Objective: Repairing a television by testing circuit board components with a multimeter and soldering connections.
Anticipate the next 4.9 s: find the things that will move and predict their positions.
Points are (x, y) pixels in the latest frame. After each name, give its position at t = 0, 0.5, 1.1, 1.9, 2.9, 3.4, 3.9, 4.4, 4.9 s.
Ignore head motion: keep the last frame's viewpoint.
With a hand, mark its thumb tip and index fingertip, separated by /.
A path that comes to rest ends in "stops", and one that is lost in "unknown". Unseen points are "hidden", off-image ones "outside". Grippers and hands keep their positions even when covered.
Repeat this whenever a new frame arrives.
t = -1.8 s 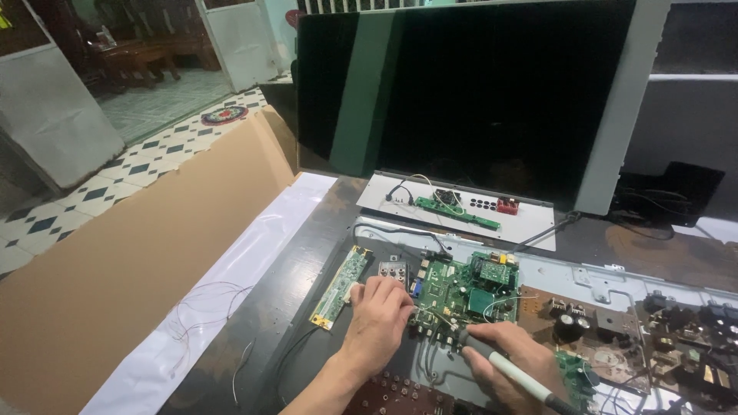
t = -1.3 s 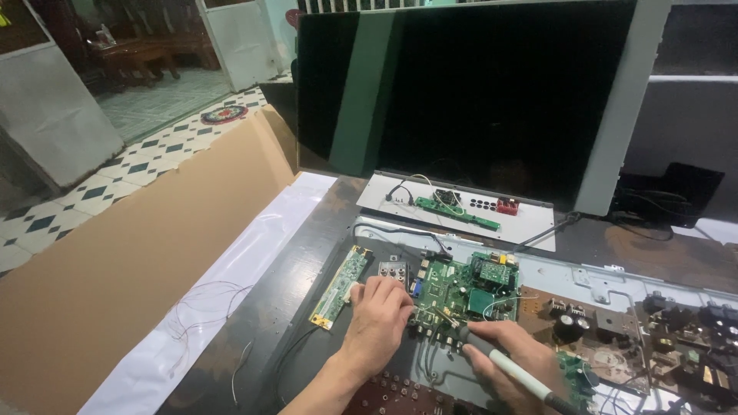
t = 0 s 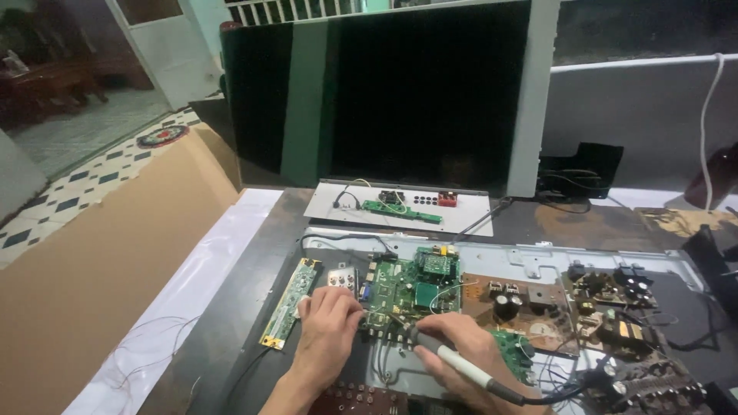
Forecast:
soldering iron with white handle: (454, 360) (455, 361) (452, 359) (423, 338) (416, 337) (413, 336) (439, 349) stops
right hand: (418, 350)/(417, 326) (417, 352)/(416, 331) (417, 348)/(415, 327) (417, 347)/(410, 341) unknown

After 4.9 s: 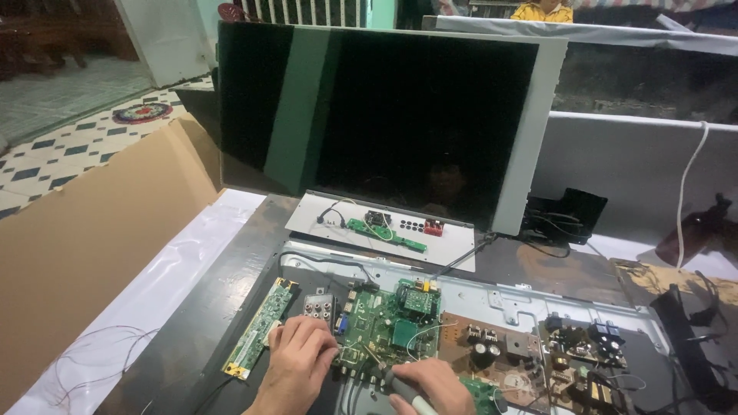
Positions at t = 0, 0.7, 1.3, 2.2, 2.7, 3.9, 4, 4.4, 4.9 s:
soldering iron with white handle: (413, 398) (411, 396) (416, 400) (417, 401) (422, 401) (538, 327) stops
left hand: (333, 350)/(328, 351) (334, 349)/(329, 350) (332, 349)/(328, 350) (334, 350)/(330, 351) (334, 349)/(331, 352) (431, 330)/(422, 332) (431, 335)/(420, 328) (423, 334)/(417, 329) (422, 326)/(420, 330)
right hand: (388, 393)/(389, 375) (387, 391)/(386, 380) (388, 392)/(388, 375) (390, 391)/(387, 380) (391, 394)/(392, 375) (510, 324)/(503, 318) stops

